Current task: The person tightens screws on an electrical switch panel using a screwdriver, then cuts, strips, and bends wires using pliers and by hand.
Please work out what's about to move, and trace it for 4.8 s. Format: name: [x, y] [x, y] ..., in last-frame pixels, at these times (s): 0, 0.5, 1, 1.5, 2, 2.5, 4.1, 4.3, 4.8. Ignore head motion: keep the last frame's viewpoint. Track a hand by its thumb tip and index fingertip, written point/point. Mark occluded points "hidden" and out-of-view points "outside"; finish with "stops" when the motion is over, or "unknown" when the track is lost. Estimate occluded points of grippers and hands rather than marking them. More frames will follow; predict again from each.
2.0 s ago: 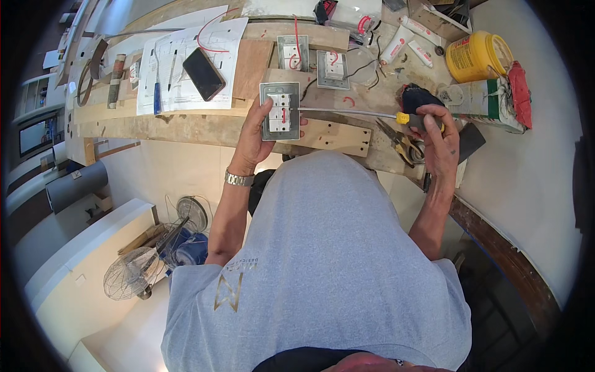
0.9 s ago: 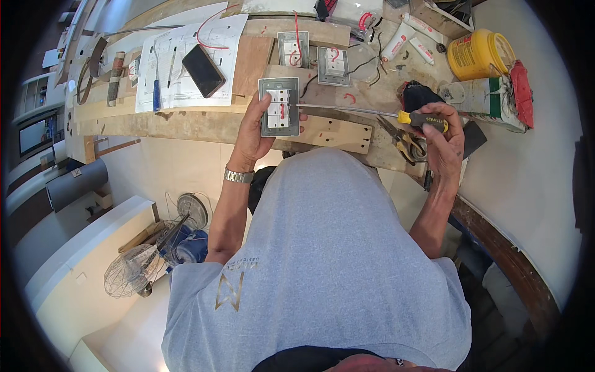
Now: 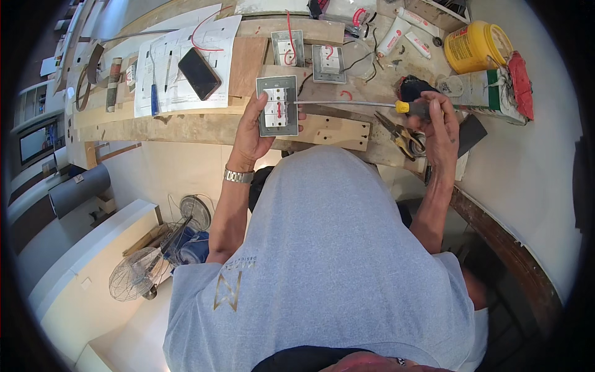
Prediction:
gray switch box with white socket: [277, 106] [283, 107] [279, 98] [279, 91] [282, 89] stops
yellow and black screwdriver: [399, 107] [433, 98] [425, 100] stops
short black wire: [376, 44] [376, 44] [376, 44] [376, 44] [376, 47] [387, 61] [363, 113] [362, 107] [360, 103]
red and black handled pliers: hidden hidden [461, 149] [461, 149] [461, 149] [461, 149] [444, 145] [457, 154] [405, 147]
left hand: [259, 92]/[285, 86] [275, 96]/[287, 88] [277, 91]/[276, 85] [277, 84]/[274, 80] [279, 80]/[269, 73] [278, 87]/[268, 75] [356, 114]/[362, 114] [355, 107]/[363, 105] [358, 106]/[366, 101]
right hand: [429, 102]/[425, 97] [455, 115]/[450, 113] [428, 118]/[433, 115] [394, 82]/[394, 75] [380, 68]/[383, 65] [390, 82]/[393, 76] [425, 163]/[435, 159] [441, 167]/[435, 171] [374, 172]/[377, 150]

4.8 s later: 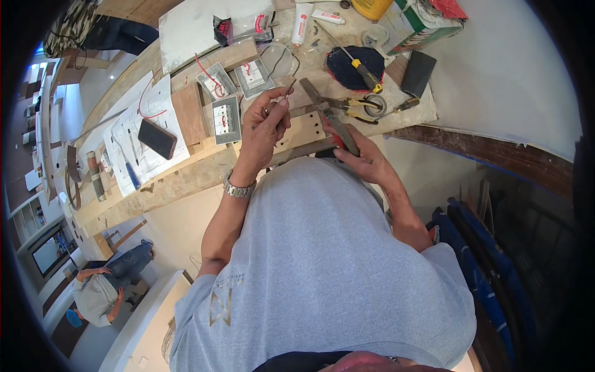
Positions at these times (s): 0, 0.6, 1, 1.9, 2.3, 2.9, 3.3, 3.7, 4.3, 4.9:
short black wire: [281, 99] [268, 110] [278, 101] [302, 87] [307, 91] [312, 93] [314, 95] [354, 73] [359, 78] [309, 63]
red and black handled pliers: [327, 113] [298, 123] [314, 110] [352, 104] [346, 113] [351, 111] [349, 110] [395, 88] [402, 92] [359, 75]
yellow and black needle-nose pliers: [349, 106] [349, 106] [349, 106] [349, 106] [349, 106] [349, 106] [349, 106] [349, 106] [328, 100] [283, 127]
left hand: [286, 102]/[293, 93] [270, 113]/[275, 108] [278, 118]/[270, 101] [339, 140]/[337, 119] [309, 94]/[312, 86] [309, 98]/[313, 90] [311, 101]/[315, 92] [335, 114]/[336, 116] [340, 110]/[342, 108] [287, 139]/[295, 140]
right hand: [337, 153]/[329, 131] [321, 152]/[318, 133] [319, 142]/[325, 130] [344, 136]/[346, 125] [340, 147]/[337, 138] [348, 142]/[341, 133] [344, 143]/[341, 134] [377, 123]/[378, 118] [379, 131]/[380, 123] [345, 114]/[346, 107]

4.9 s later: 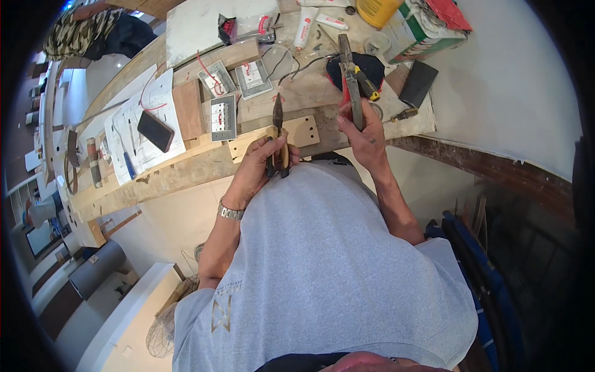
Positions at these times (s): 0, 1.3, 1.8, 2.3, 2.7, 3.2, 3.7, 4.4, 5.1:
short black wire: [306, 67] [285, 52] [279, 61] [279, 53] [262, 26] [242, 21] [202, 15] [253, 40] [257, 49]
red and black handled pliers: [351, 81] [325, 81] [313, 84] [304, 101] [298, 100] [296, 110] [305, 109] [294, 75] [296, 80]
yellow and black needle-nose pliers: [278, 128] [275, 106] [284, 107] [284, 97] [253, 86] [238, 77] [206, 71] [252, 96] [252, 99]
left hand: [280, 140]/[288, 142] [256, 128]/[267, 135] [260, 131]/[264, 143] [282, 115]/[302, 119] [242, 99]/[251, 120] [240, 92]/[261, 92] [210, 88]/[231, 87] [255, 108]/[272, 111] [258, 115]/[270, 108]
right hand: [339, 119]/[342, 113] [330, 117]/[325, 107] [327, 125]/[315, 112] [330, 135]/[304, 118] [350, 134]/[302, 116] [343, 143]/[293, 120] [352, 149]/[322, 135] [309, 123]/[296, 96] [310, 129]/[301, 116]

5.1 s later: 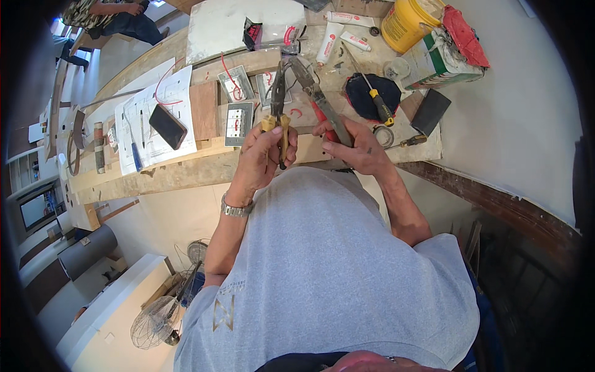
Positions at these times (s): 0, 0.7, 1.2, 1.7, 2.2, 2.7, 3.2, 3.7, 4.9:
short black wire: [285, 63] [288, 63] [289, 63] [292, 60] [305, 68] [300, 72] [288, 79] [292, 78] [296, 76]
red and black handled pliers: [318, 99] [316, 100] [319, 102] [319, 99] [323, 100] [313, 100] [319, 96] [314, 103] [331, 95]
yellow and black needle-nose pliers: [276, 113] [280, 111] [281, 114] [285, 120] [286, 121] [287, 116] [285, 114] [290, 115] [290, 114]
left hand: [278, 129]/[290, 123] [272, 129]/[297, 115] [276, 125]/[294, 127] [281, 131]/[297, 134] [285, 134]/[297, 136] [293, 126]/[298, 132] [293, 125]/[294, 123] [294, 123]/[305, 117] [293, 125]/[300, 127]
right hand: [326, 148]/[318, 134] [329, 139]/[324, 124] [336, 141]/[328, 116] [336, 136]/[323, 103] [334, 129]/[327, 102] [328, 133]/[322, 114] [334, 140]/[323, 125] [332, 133]/[325, 116] [332, 118]/[341, 102]

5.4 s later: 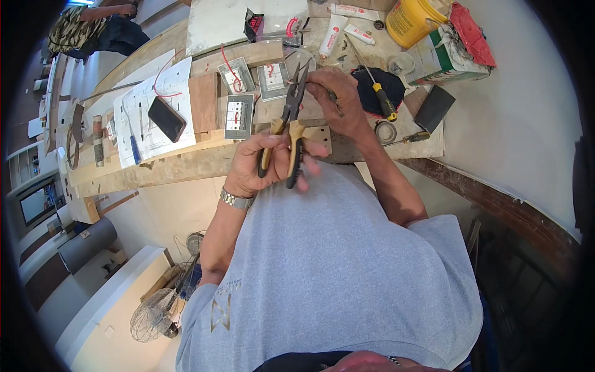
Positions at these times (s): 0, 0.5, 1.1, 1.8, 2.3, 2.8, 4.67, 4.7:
gray switch box with white socket: [239, 116] [239, 116] [239, 116] [243, 116] [232, 121] [236, 116] [220, 137] [220, 138]
short black wire: [302, 74] [318, 68] [308, 85] [277, 105] [278, 105] [275, 101] [234, 123] [232, 123]
yellow and black needle-nose pliers: [288, 118] [292, 118] [301, 110] [291, 122] stops
left hand: [273, 130]/[292, 141] [295, 135]/[294, 129] [285, 119]/[281, 108] [230, 123]/[231, 130] [220, 132]/[218, 127] [223, 129]/[222, 117] [216, 145]/[208, 128] [217, 145]/[209, 127]
right hand: [309, 89]/[307, 80] [329, 73]/[324, 70] [319, 95]/[318, 88] [290, 109]/[286, 104] [290, 111]/[286, 105] [289, 109]/[284, 100] [251, 121]/[242, 115] [250, 121]/[241, 115]

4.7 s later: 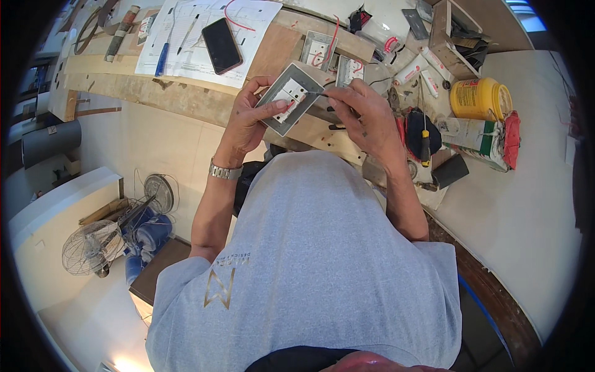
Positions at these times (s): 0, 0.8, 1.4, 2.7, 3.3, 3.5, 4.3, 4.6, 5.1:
gray switch box with white socket: [288, 99] [295, 105] [297, 114] [299, 102] [298, 86] stops
short black wire: [318, 94] [312, 100] [311, 109] [322, 93] [328, 96] [330, 98] [321, 98] [324, 100] [344, 105]
yellow and black needle-nose pliers: [338, 118] [338, 118] [338, 118] [338, 118] [338, 118] [338, 118] [363, 114] [363, 115] [373, 121]
left hand: [284, 103]/[278, 81] [295, 106]/[287, 87] [297, 112]/[291, 97] [297, 97]/[293, 88] [302, 80]/[297, 68] [325, 100]/[323, 95] [304, 103]/[302, 107] [309, 105]/[307, 108] [327, 108]/[324, 110]
right hand: [337, 103]/[332, 92] [330, 107]/[325, 99] [327, 108]/[321, 104] [336, 100]/[334, 95] [343, 101]/[342, 96] [339, 104]/[338, 97] [334, 116]/[344, 105] [336, 130]/[349, 124] [357, 140]/[381, 134]

